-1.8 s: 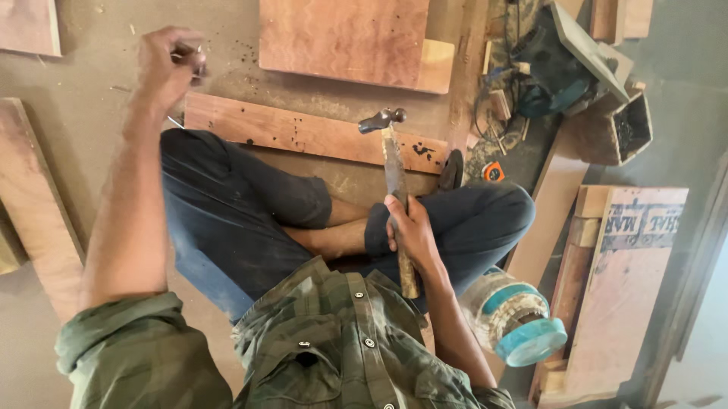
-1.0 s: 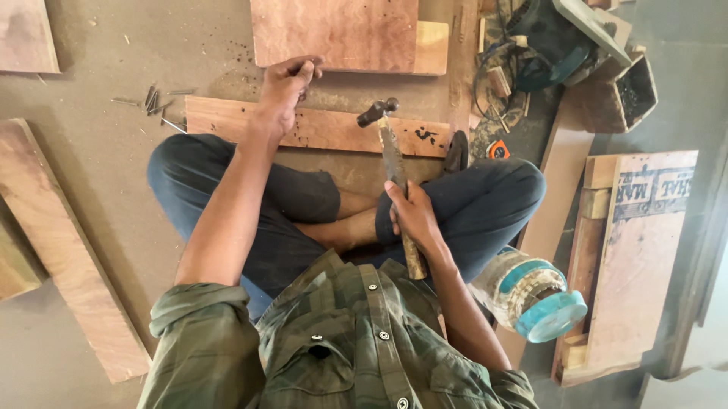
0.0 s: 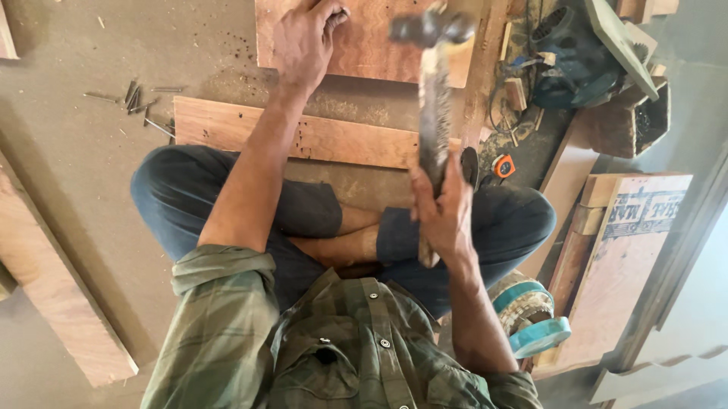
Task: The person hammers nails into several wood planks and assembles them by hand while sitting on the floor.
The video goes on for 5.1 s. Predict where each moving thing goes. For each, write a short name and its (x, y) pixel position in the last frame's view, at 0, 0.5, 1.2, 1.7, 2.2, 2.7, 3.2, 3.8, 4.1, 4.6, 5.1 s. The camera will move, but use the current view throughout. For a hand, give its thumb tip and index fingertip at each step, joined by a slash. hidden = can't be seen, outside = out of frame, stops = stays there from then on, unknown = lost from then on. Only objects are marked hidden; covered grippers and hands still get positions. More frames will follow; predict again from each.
ball-peen hammer with wooden handle: (432, 119) (390, 78) (485, 90) (527, 98) (547, 127) (588, 154) (609, 131) (602, 199) (396, 87) (404, 108) (438, 121)
left hand: (343, 14)/(338, 12) (344, 11)/(341, 13) outside outside outside outside (285, 3)/outside outside (292, 4)/outside (265, 21)/(271, 5) (342, 18)/(341, 12)
right hand: (415, 170)/(422, 166) (383, 112)/(407, 99) (492, 118)/(461, 130) (455, 129)/(447, 116) (452, 142)/(443, 117) (462, 153)/(459, 128) (446, 131)/(452, 121) (391, 126)/(416, 112) (380, 132)/(409, 118) (394, 128)/(413, 122) (429, 138)/(424, 146)

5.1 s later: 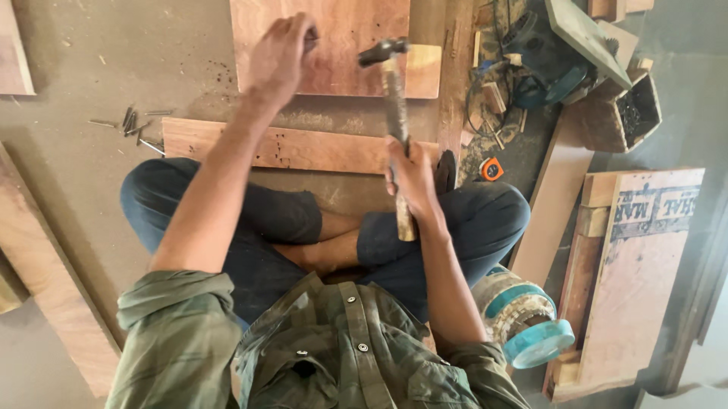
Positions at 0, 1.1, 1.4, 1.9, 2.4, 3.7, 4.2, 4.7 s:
ball-peen hammer with wooden handle: (397, 125) (410, 95) (378, 96) (381, 95) (355, 106) (551, 179) (527, 194) (529, 161)
left hand: (309, 41)/(308, 36) (346, 42)/(343, 15) (344, 40)/(334, 24) (308, 32)/(313, 3) (312, 26)/(312, 7) (304, 50)/(294, 17) stops
right hand: (389, 141)/(387, 150) (384, 132)/(399, 133) (369, 122)/(394, 116) (371, 125)/(394, 121) (351, 133)/(380, 123) (391, 117)/(409, 109) (427, 132)/(431, 119) (401, 125)/(421, 110)

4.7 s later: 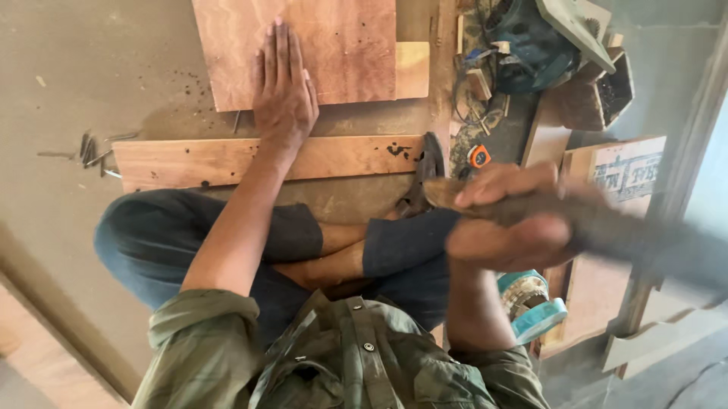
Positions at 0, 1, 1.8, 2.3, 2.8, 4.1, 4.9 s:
ball-peen hammer with wooden handle: (591, 227) (399, 88) (520, 65) (414, 89) (401, 89) (378, 108) (350, 125)
small bunch of nails: (237, 122) (237, 122) (237, 122) (237, 122) (284, 175) (259, 177) hidden
left hand: (303, 70)/(290, 31) (296, 46)/(280, 3) (295, 53)/(282, 10) (286, 57)/(273, 19) (245, 121)/(232, 118) (282, 77)/(281, 77) unknown
right hand: (450, 181)/(462, 156) (396, 114)/(426, 101) (471, 122)/(477, 105) (412, 123)/(431, 112) (398, 118)/(418, 103) (381, 156)/(388, 144) (374, 160)/(390, 142)

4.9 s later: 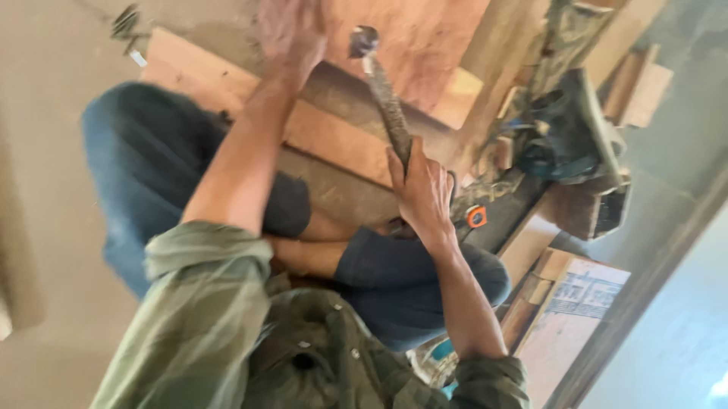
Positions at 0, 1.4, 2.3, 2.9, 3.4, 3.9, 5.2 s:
ball-peen hammer with wooden handle: (389, 114) (420, 110) (405, 123) (421, 94) (416, 115) (406, 119) (495, 143)
right hand: (395, 154)/(415, 148) (423, 154)/(439, 155) (401, 158)/(420, 153) (414, 151)/(432, 145) (406, 152)/(428, 145) (397, 149)/(415, 144) (485, 180)/(520, 147)

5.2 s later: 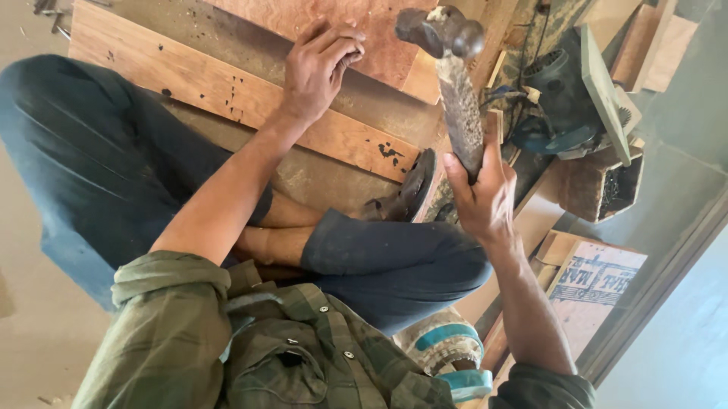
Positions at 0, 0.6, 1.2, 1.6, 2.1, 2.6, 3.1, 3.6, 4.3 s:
ball-peen hammer with wooden handle: (461, 114) (627, 181) (466, 126) (567, 224) (446, 139) (428, 107) (434, 107) (500, 81) (483, 132)
left hand: (358, 51)/(357, 49) (327, 20)/(334, 6) (319, 10)/outside (323, 19)/outside (323, 39)/outside (328, 43)/(324, 1) stops
right hand: (451, 157)/(488, 117) (476, 172)/(480, 173) (434, 150)/(452, 142) (428, 159)/(448, 138) (431, 157)/(449, 148) (434, 140)/(457, 130) (449, 151)/(467, 138) (469, 151)/(478, 152) (428, 149)/(452, 136)

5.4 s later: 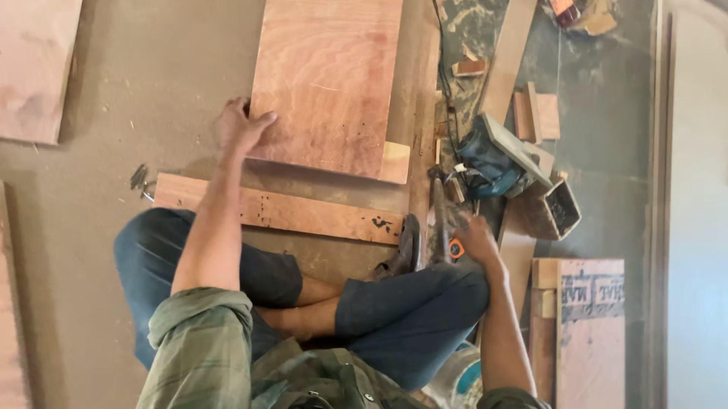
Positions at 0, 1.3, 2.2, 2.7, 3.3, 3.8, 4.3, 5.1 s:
ball-peen hammer with wooden handle: (440, 216) hidden hidden (453, 192) stops
wide reddish plywood panel: (325, 80) (251, 152) (175, 217) (303, 166) outside (346, 1) (364, 21) (359, 62)
short yellowish wooden batten: (395, 162) (400, 182) (253, 46) outside hidden hidden hidden hidden
left hand: (273, 113)/(247, 102) (196, 110)/(211, 99) (179, 316)/(189, 248) (226, 280)/(202, 252) (317, 18)/(305, 12) (301, 151)/(297, 141) (319, 158)/(309, 145) (305, 204)/(298, 194)
right hand: (452, 229)/(462, 209) (399, 224)/(384, 215) (322, 185)/(294, 180) (358, 195)/(352, 171) (392, 20)/outside (377, 131)/(393, 105) (400, 129)/(404, 102) (392, 182)/(399, 159)

